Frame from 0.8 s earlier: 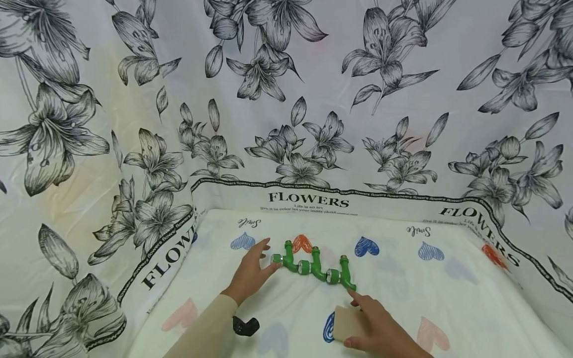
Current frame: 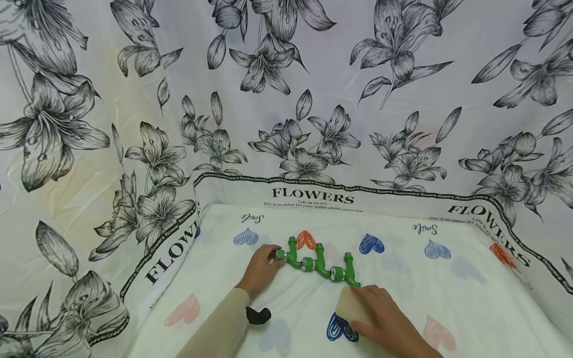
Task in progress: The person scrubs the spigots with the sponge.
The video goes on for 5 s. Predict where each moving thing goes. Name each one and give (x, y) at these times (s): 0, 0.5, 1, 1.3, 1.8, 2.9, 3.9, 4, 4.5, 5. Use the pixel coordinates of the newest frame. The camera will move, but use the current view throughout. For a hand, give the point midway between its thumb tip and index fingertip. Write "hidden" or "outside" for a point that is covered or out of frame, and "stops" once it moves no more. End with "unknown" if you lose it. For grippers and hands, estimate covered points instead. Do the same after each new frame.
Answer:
green plastic spigot: (290, 255) (278, 246) (298, 249) (309, 252) (314, 261) (315, 257) (315, 260) (316, 261) (321, 269) (316, 264)
beige sponge: (353, 306) (353, 283) (336, 269) (325, 273) (332, 265) (331, 262) (330, 266) (332, 266) (340, 259) (333, 267)
left hand: (277, 256) (267, 240) (284, 240) (296, 249) (304, 256) (305, 252) (304, 254) (305, 257) stops
right hand: (343, 306) (344, 281) (328, 271) (318, 273) (325, 267) (324, 261) (323, 268) (324, 266) (333, 260) (324, 267)

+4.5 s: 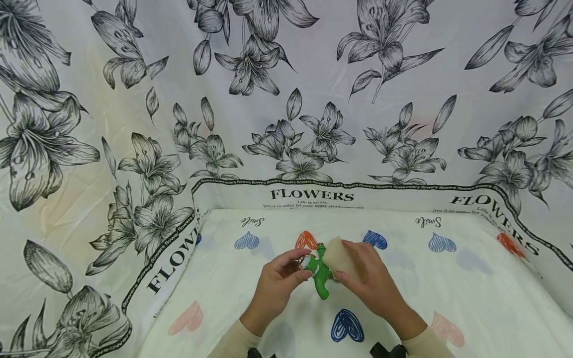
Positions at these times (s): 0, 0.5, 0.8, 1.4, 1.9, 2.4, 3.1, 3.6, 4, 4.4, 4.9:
green plastic spigot: (318, 271) (313, 266) (308, 260) (309, 260) (315, 270) (314, 269) (309, 264) (308, 265) (308, 266) (315, 270) (321, 270)
beige sponge: (339, 259) (332, 268) (323, 278) (324, 279) (333, 271) (332, 269) (326, 279) (328, 280) (330, 279) (337, 269) (349, 260)
left hand: (305, 264) (303, 262) (297, 257) (299, 257) (304, 265) (303, 266) (301, 263) (293, 259) (295, 261) (298, 265) (303, 269)
right hand: (332, 260) (323, 268) (313, 278) (314, 278) (324, 271) (326, 268) (316, 280) (318, 281) (321, 279) (329, 269) (341, 258)

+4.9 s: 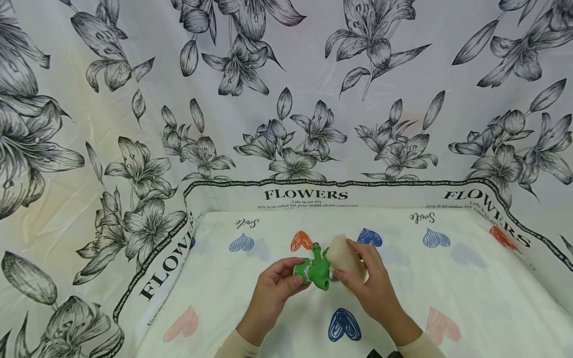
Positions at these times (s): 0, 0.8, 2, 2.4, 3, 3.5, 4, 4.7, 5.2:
green plastic spigot: (316, 271) (312, 269) (314, 270) (318, 272) (311, 272) (309, 273) (308, 270) (319, 285) (319, 277)
beige sponge: (344, 259) (334, 267) (336, 268) (342, 261) (333, 270) (331, 271) (330, 277) (333, 268) (342, 262)
left hand: (298, 270) (297, 266) (297, 268) (299, 272) (297, 269) (295, 268) (296, 270) (318, 293) (316, 290)
right hand: (336, 257) (327, 267) (327, 268) (335, 261) (325, 269) (326, 270) (323, 275) (326, 265) (333, 259)

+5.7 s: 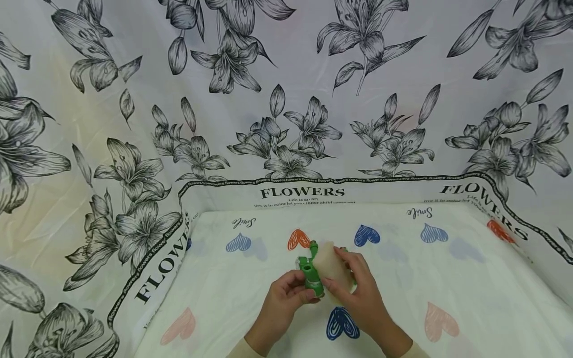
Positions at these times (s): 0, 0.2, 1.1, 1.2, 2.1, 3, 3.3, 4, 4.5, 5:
green plastic spigot: (312, 277) (305, 279) (306, 281) (306, 280) (312, 276) (305, 258) (303, 259) (307, 266) (303, 262) (300, 260)
beige sponge: (331, 266) (323, 275) (324, 274) (326, 273) (334, 264) (314, 284) (320, 279) (331, 280) (323, 281) (317, 284)
left hand: (311, 286) (308, 284) (309, 286) (310, 286) (310, 288) (300, 276) (302, 274) (307, 280) (301, 274) (299, 274)
right hand: (323, 264) (314, 272) (315, 273) (317, 270) (326, 263) (305, 284) (311, 277) (320, 269) (314, 277) (308, 284)

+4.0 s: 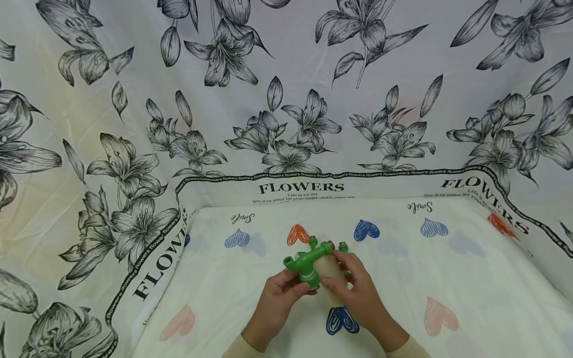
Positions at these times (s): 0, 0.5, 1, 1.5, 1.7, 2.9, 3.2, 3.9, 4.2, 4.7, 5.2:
beige sponge: (330, 276) (322, 277) (316, 280) (323, 279) (325, 279) (314, 282) (321, 283) (325, 278) (318, 284) (313, 283) (324, 277)
left hand: (306, 276) (300, 270) (298, 270) (301, 272) (302, 272) (295, 270) (300, 271) (303, 273) (297, 269) (296, 271) (301, 275)
right hand: (320, 265) (313, 273) (308, 280) (313, 273) (315, 270) (305, 281) (311, 274) (315, 270) (310, 277) (306, 282) (315, 271)

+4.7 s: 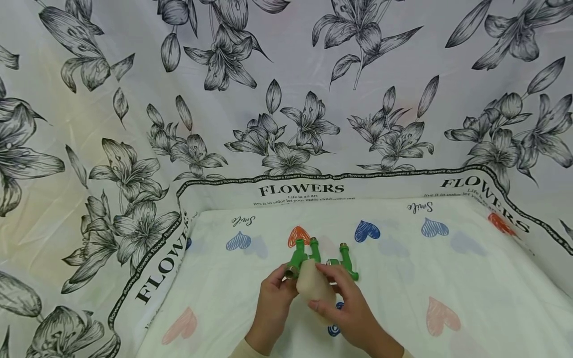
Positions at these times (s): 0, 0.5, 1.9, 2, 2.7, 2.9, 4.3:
beige sponge: (314, 283) (325, 278) (318, 281) (321, 280) (319, 281) (316, 282) (320, 274)
right hand: (306, 283) (316, 271) (309, 277) (312, 275) (310, 278) (308, 282) (312, 272)

